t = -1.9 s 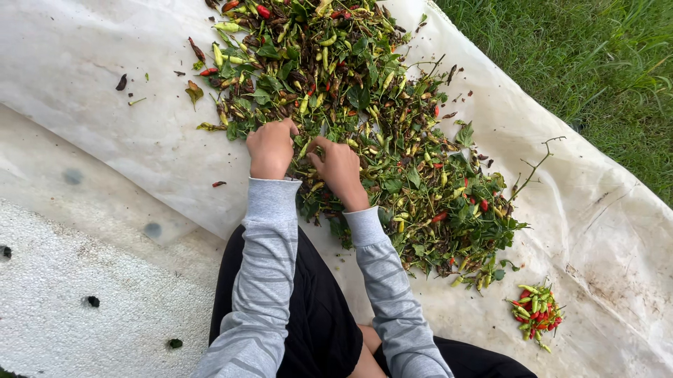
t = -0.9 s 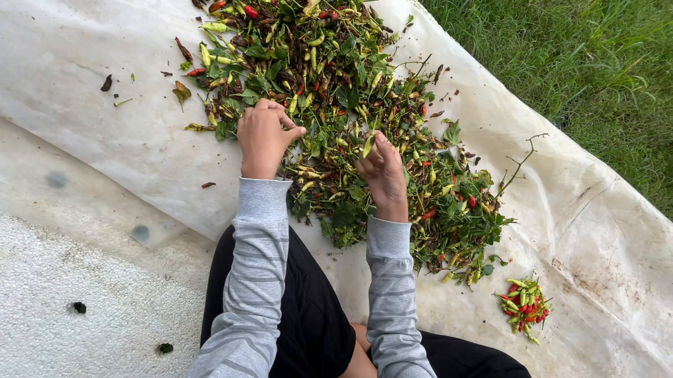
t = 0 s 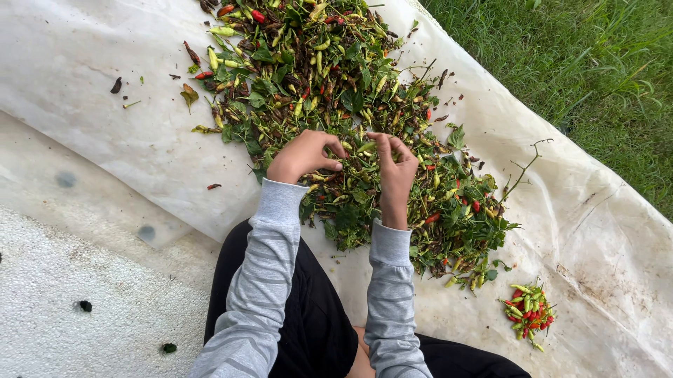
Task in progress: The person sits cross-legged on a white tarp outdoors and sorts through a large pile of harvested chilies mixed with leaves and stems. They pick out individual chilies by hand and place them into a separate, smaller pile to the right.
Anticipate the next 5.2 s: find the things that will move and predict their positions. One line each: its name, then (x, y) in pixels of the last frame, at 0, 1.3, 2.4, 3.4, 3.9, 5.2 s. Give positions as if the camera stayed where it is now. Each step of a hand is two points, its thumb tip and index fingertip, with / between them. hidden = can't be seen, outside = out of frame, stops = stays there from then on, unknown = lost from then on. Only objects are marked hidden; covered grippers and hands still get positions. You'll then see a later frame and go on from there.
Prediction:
handful of pale green chilies: (368, 145) (323, 107) (418, 180) hidden hidden (393, 173)
left hand: (345, 171)/(342, 159) (271, 92)/(282, 82) (331, 143)/(332, 142) (312, 135)/(316, 132) (304, 125)/(305, 120) (379, 137)/(383, 138)
right hand: (377, 132)/(368, 134) (321, 105)/(321, 100) (428, 170)/(420, 176) (318, 73)/(328, 77) (321, 67)/(332, 63) (403, 157)/(394, 161)

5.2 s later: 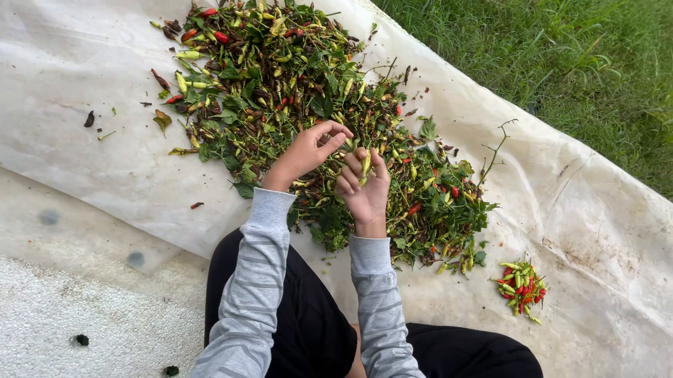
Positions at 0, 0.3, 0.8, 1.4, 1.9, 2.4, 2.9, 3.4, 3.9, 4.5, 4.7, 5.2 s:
handful of pale green chilies: (365, 166) (394, 188) (562, 300) (551, 296) (564, 304) (570, 302) hidden hidden hidden hidden hidden hidden
left hand: (346, 134)/(352, 134) (352, 146)/(357, 147) (446, 235)/(448, 236) (441, 278)/(457, 274) (441, 280)/(456, 275) (440, 281)/(455, 276) (431, 307)/(450, 306) (401, 255)/(414, 252) (327, 160)/(318, 136) (185, 82)/(163, 57) (191, 56)/(176, 35) (210, 26)/(204, 8)
right hand: (373, 150)/(365, 154) (405, 169)/(390, 160) (574, 284)/(558, 272) (570, 289)/(555, 279) (585, 297)/(576, 288) (609, 317)/(603, 303) (545, 290)/(528, 287) (491, 273)/(492, 264) (436, 265)/(437, 255) (393, 168)/(389, 154) (340, 76)/(331, 50) (264, 20)/(256, 14)

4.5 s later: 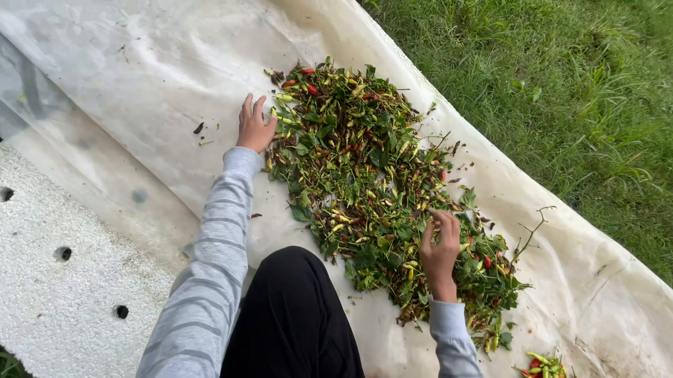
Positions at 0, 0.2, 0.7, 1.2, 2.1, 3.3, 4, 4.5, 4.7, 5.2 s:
large pile of chilies and leaves: (379, 194) (379, 194) (376, 184) (389, 201) (393, 192) (384, 190) stops
left hand: (275, 118)/(265, 97) (287, 101)/(280, 84) (305, 83)/(303, 70) (339, 123)/(337, 114) (409, 224)/(412, 194) (385, 203)/(373, 193) (384, 199)/(374, 192) (388, 183)/(376, 170) stops
right hand: (432, 223)/(430, 210) (401, 138)/(399, 117) (347, 86)/(341, 81) (364, 125)/(358, 122) (432, 191)/(428, 179) (368, 184)/(375, 175) (370, 156)/(371, 149) (388, 136)/(381, 137) (361, 147)/(360, 148) (365, 139)/(366, 142)

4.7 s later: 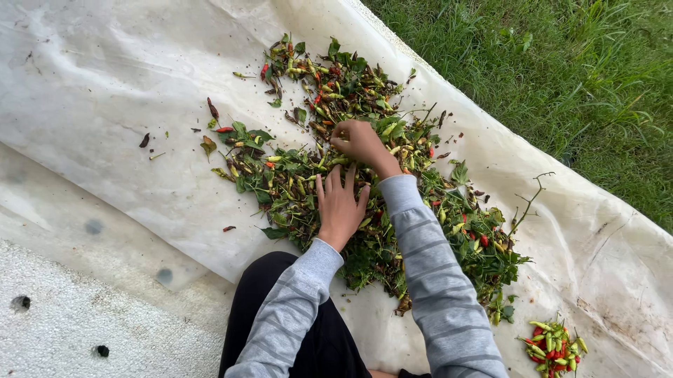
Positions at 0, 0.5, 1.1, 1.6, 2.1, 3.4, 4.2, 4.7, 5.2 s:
handful of orange and red chilies: hidden hidden hidden (371, 101) (384, 167) (384, 193) (391, 258) (425, 275) (592, 376)
left hand: (366, 185)/(352, 166) (363, 184)/(352, 168) (361, 193)/(352, 174) (362, 178)/(345, 161) (361, 171)/(364, 167) (376, 186)/(385, 189) (332, 163)/(336, 158) (370, 186)/(376, 177) (429, 241)/(437, 235)
right hand: (332, 141)/(332, 142) (337, 129)/(338, 131) (337, 143)/(340, 142) (369, 106)/(362, 108) (373, 173)/(367, 161) (382, 200)/(375, 206) (379, 246)/(370, 255) (436, 265)/(420, 258) (611, 360)/(606, 370)

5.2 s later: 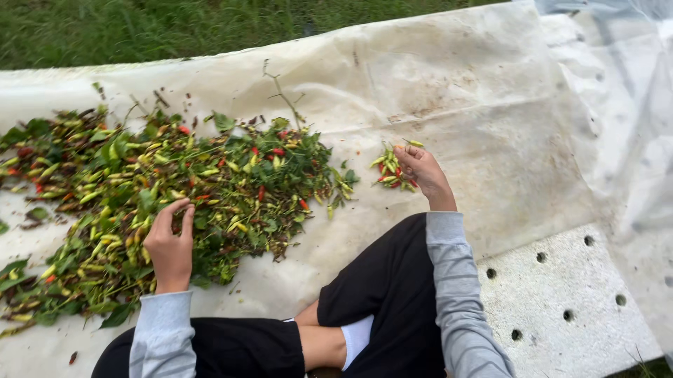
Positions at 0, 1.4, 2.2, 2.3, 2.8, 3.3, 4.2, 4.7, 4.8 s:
handful of orange and red chilies: (403, 168) (400, 153) stops
red chili with stem: hidden (165, 224) (165, 224) (165, 224) (165, 224) (165, 224) (164, 224) (140, 226) (145, 222)
left hand: (188, 210)/(186, 200) (263, 231)/(270, 221) (263, 233)/(266, 225) (262, 236)/(264, 228) (217, 218)/(207, 206) (272, 260)/(276, 227) (164, 230)/(155, 224) (128, 234)/(135, 233) (135, 233)/(143, 228)
right hand: (395, 149)/(400, 158) (423, 155)/(417, 142) (415, 145)/(411, 145) (406, 145)/(405, 153) (320, 200)/(311, 195) (303, 214)/(280, 206) (296, 209)/(295, 204) (295, 212)/(288, 211) (291, 213)/(284, 210)

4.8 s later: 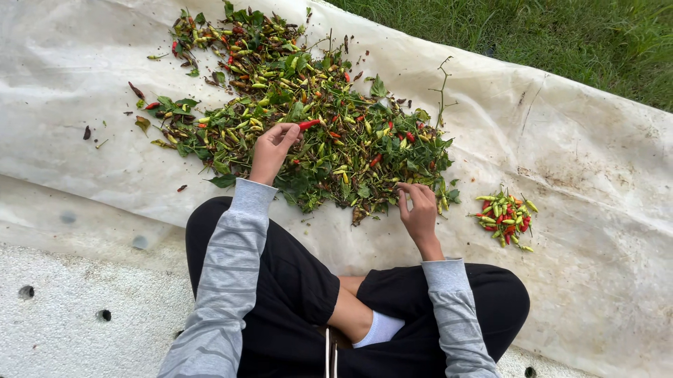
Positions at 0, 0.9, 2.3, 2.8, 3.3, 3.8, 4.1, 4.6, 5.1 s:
red chili with stem: (308, 124) (369, 187) (363, 198) (367, 192) (356, 177) (363, 176) (363, 178) (364, 177) (355, 179)
left hand: (297, 126)/(301, 128) (353, 168)/(354, 183) (301, 164)/(290, 168) (323, 172)/(320, 180) (350, 175)/(346, 183) (271, 149)/(271, 149) (278, 153)/(273, 151) (276, 150)/(272, 149) (328, 166)/(325, 159)
right hand: (401, 191)/(398, 185) (375, 189)/(369, 187) (367, 200)/(365, 196) (371, 192)/(372, 187) (360, 180)/(354, 173) (363, 182)/(361, 180) (364, 184)/(364, 182) (365, 183)/(364, 181) (358, 186)/(356, 184)

